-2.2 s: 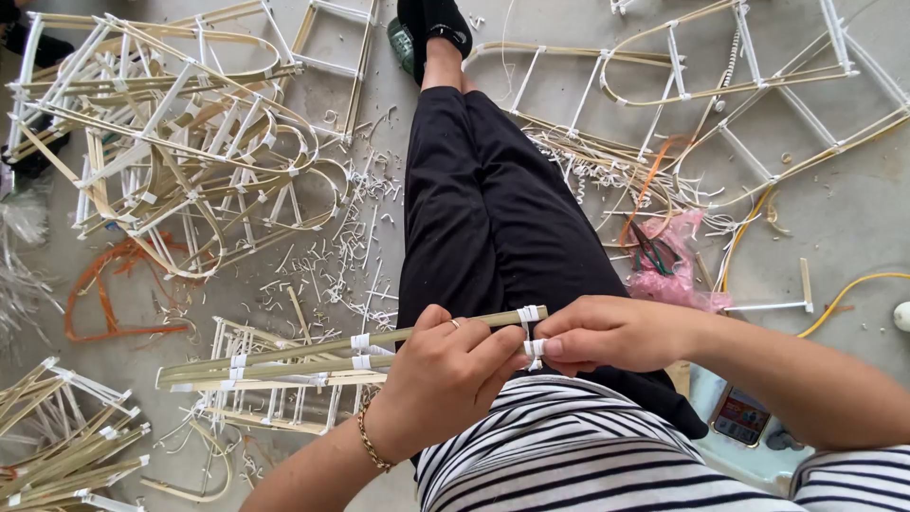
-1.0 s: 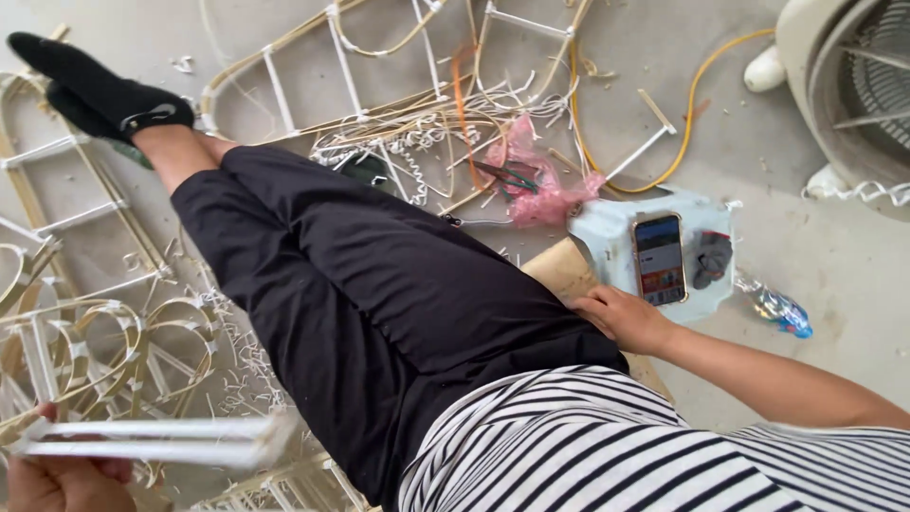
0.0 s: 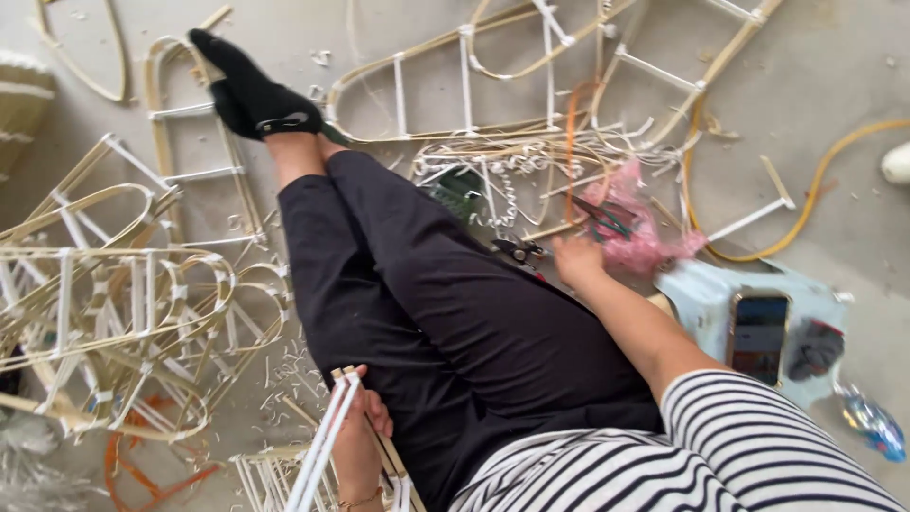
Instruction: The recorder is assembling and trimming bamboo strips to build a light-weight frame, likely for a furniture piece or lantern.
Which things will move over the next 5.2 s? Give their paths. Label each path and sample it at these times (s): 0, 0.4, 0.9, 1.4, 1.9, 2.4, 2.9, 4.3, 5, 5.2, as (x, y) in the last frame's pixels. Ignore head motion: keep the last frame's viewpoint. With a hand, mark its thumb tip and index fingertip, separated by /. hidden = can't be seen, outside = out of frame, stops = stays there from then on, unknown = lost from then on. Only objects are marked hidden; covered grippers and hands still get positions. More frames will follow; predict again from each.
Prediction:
arched bamboo frame with white rungs: (355, 462) (363, 485) outside outside outside outside outside (250, 353) (279, 337) (279, 339)
red-handled pruning shears: (529, 257) (554, 214) (506, 277) (535, 332) (517, 385) (511, 377) (490, 353) (487, 369) (447, 400) (447, 400)
left hand: (354, 386)/(363, 366) (372, 378)/(381, 367) (420, 359)/(408, 322) (427, 390)/(430, 350) (433, 388)/(446, 367) (454, 390)/(460, 366) (444, 371)/(452, 352) outside (128, 392)/(137, 334) (251, 440)/(252, 390)
right hand: (562, 257)/(564, 248) (591, 212)/(584, 200) (561, 303)/(531, 234) (584, 362)/(552, 339) (576, 419)/(507, 352) (547, 408)/(500, 348) (527, 372)/(495, 337) (523, 340)/(460, 329) (439, 325)/(411, 278) (433, 326)/(403, 277)

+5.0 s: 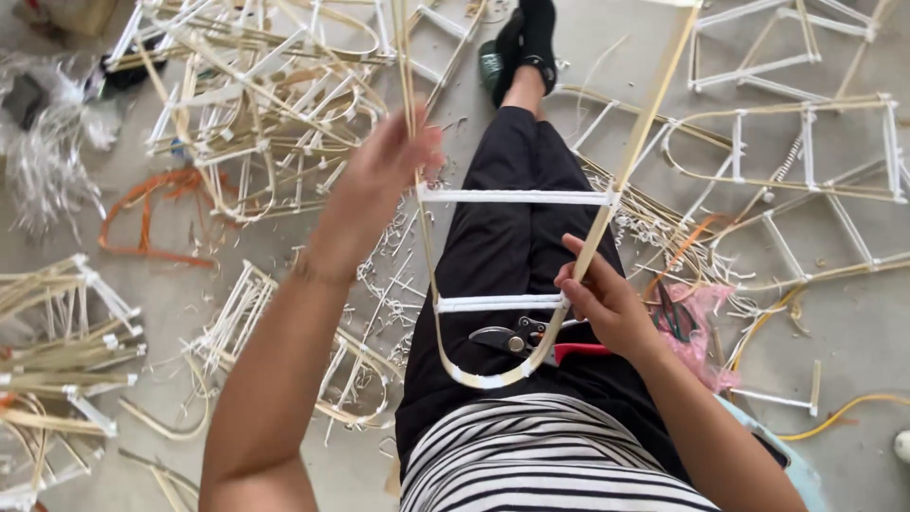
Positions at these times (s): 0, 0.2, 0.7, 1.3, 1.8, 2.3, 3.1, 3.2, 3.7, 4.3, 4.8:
arched bamboo frame with white rungs: (526, 185) (562, 178) (546, 205) (439, 210) (118, 224) (273, 75) stops
arched bamboo frame with white rungs: (789, 146) (789, 146) (789, 146) (789, 146) (789, 146) (789, 146) (789, 146) (789, 146) (750, 161) (619, 112) (652, 122)
left hand: (427, 131)/(423, 110) (426, 240)/(435, 213) (420, 254)/(429, 228) (419, 267)/(448, 255) (216, 283)/(253, 278) (472, 220)/(444, 184) (513, 247)/(502, 222) (510, 245)/(499, 221) (515, 241)/(505, 224) (520, 208)/(517, 179) (515, 223)/(522, 190)
right hand: (570, 286)/(569, 240) (568, 282)/(566, 236) (560, 291)/(559, 243) (577, 272)/(578, 224) (568, 263)/(560, 226) (647, 282)/(650, 257) (663, 213)/(699, 186) (657, 228)/(693, 201) (667, 270)/(675, 268) (693, 261)/(736, 213) (679, 263)/(680, 227)

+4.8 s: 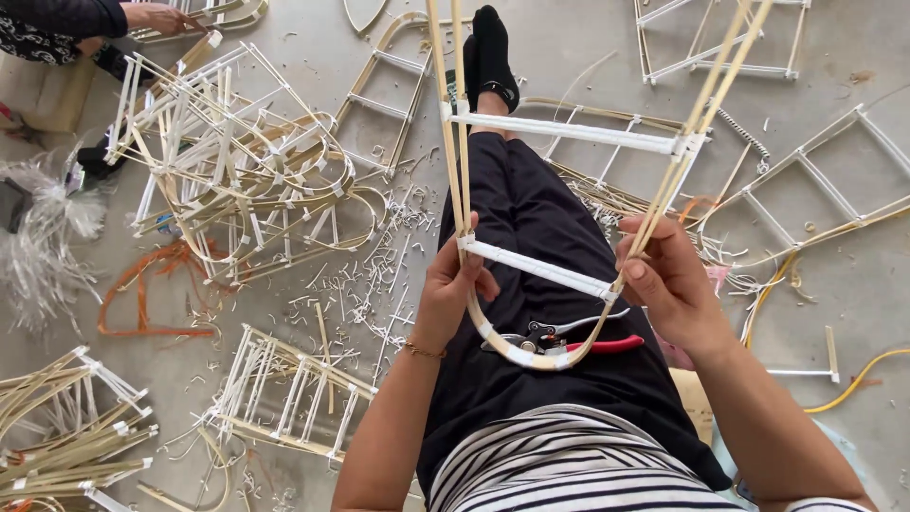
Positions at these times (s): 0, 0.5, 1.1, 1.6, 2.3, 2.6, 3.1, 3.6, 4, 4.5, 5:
arched bamboo frame with white rungs: (569, 142) (633, 186) (584, 291) (586, 283) (549, 169) (524, 175) (510, 214) (491, 247) (483, 252) (606, 147) (618, 182)
left hand: (476, 251)/(479, 219) (498, 288)/(504, 297) (517, 366)/(508, 362) (515, 360)/(505, 359) (427, 288)/(445, 324) (422, 245)/(451, 230) (363, 121)/(365, 77) (324, 139)/(346, 108) (319, 145)/(340, 107) (446, 326)/(446, 278) (429, 321)/(425, 290)
right hand: (629, 266)/(624, 231) (600, 324)/(588, 309) (540, 369)/(535, 356) (523, 366)/(533, 355) (679, 172)/(631, 140) (646, 164)/(609, 154) (606, 225)/(580, 209) (570, 312)/(558, 268) (557, 318)/(542, 270) (728, 180)/(698, 125) (726, 201)/(688, 149)

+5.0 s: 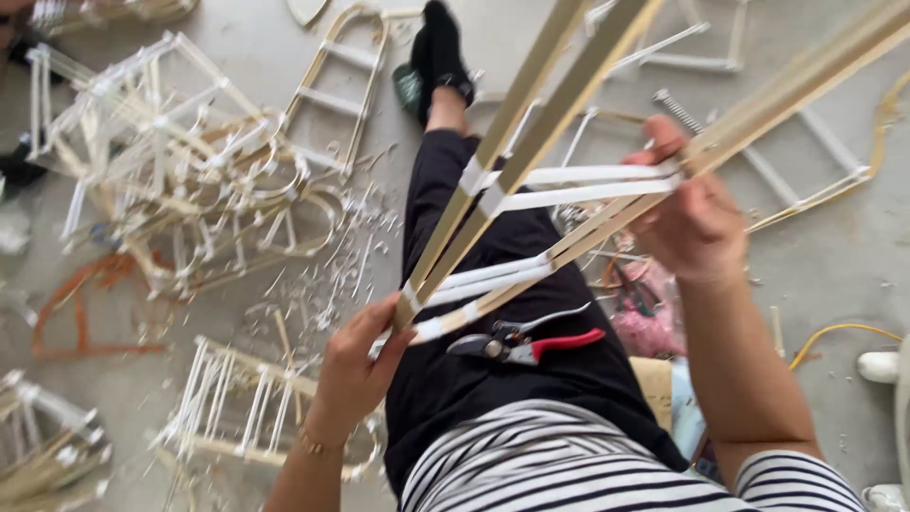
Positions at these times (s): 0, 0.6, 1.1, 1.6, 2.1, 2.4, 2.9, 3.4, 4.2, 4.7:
arched bamboo frame with white rungs: (583, 171) (416, 145) (97, 133) (178, 153) (178, 153) (178, 153) (178, 153) (178, 153) (178, 153) hidden
arched bamboo frame with white rungs: (604, 149) (604, 149) (604, 149) (604, 149) (604, 149) (576, 135) (670, 82) (697, 53) (580, 126) (546, 212)
left hand: (407, 329)/(400, 297) (393, 313)/(394, 288) (190, 208)/(202, 200) (463, 256)/(434, 225) (467, 256)/(439, 228) (466, 258)/(439, 232) (485, 235)/(468, 201) (512, 201)/(504, 167) (467, 257)/(464, 231) (458, 238)/(465, 216)
right hand: (695, 192)/(656, 140) (654, 169)/(621, 107) (621, 199)/(608, 173) (602, 249)/(600, 244) (556, 187)/(555, 183) (543, 196)/(539, 195) (638, 118)/(642, 108) (751, 208)/(800, 182) (615, 196)/(604, 161) (596, 299)/(593, 245)

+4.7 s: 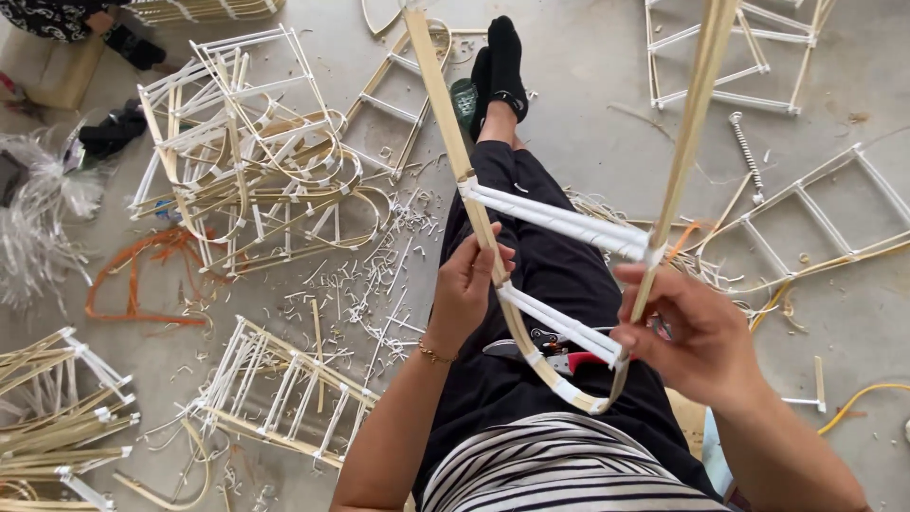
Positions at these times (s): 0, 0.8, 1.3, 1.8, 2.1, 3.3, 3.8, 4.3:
arched bamboo frame with white rungs: (562, 220) (606, 195) (728, 188) (496, 151) (497, 183) (588, 208) (582, 204) (574, 195)
small black and red lighter: hidden hidden hidden hidden hidden (550, 293) (565, 241) (551, 281)
left hand: (489, 248)/(499, 228) (507, 240)/(526, 223) (570, 322)/(575, 306) (471, 316)/(484, 299) (461, 316)/(481, 303) (517, 332)/(526, 302) (515, 333)/(519, 316) (497, 330)/(498, 324)
right hand: (618, 329)/(622, 273) (648, 317)/(649, 255) (708, 273)/(734, 210) (672, 331)/(673, 325) (672, 353)/(669, 347) (533, 297)/(544, 250) (534, 246)/(565, 210) (538, 296)/(535, 255)

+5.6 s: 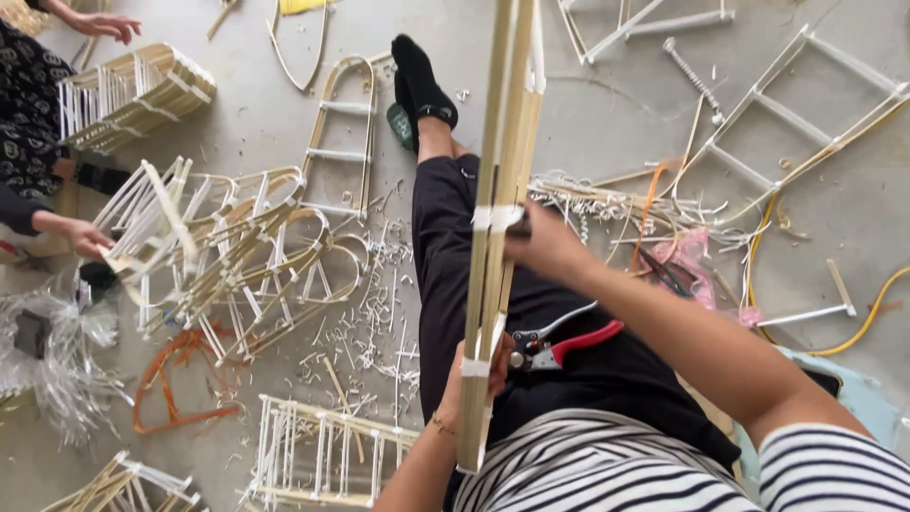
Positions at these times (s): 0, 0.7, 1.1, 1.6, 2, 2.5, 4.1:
arched bamboo frame with white rungs: (500, 228) (540, 326) (470, 322) (473, 318) (456, 276) (481, 327) hidden
small black and red lighter: (519, 228) (507, 243) (505, 254) (525, 177) (573, 274) (531, 266) (549, 195)
left hand: (497, 338)/(510, 350) (489, 302)/(507, 304) (486, 303)/(496, 314) (492, 313)/(500, 323) (385, 275)/(392, 270) (505, 296)/(525, 309) unknown
right hand: (492, 243)/(508, 213) (484, 255)/(486, 255) (474, 266)/(478, 213) (499, 184)/(512, 167) (556, 244)/(523, 232) (511, 273)/(505, 267) (537, 212)/(533, 196)

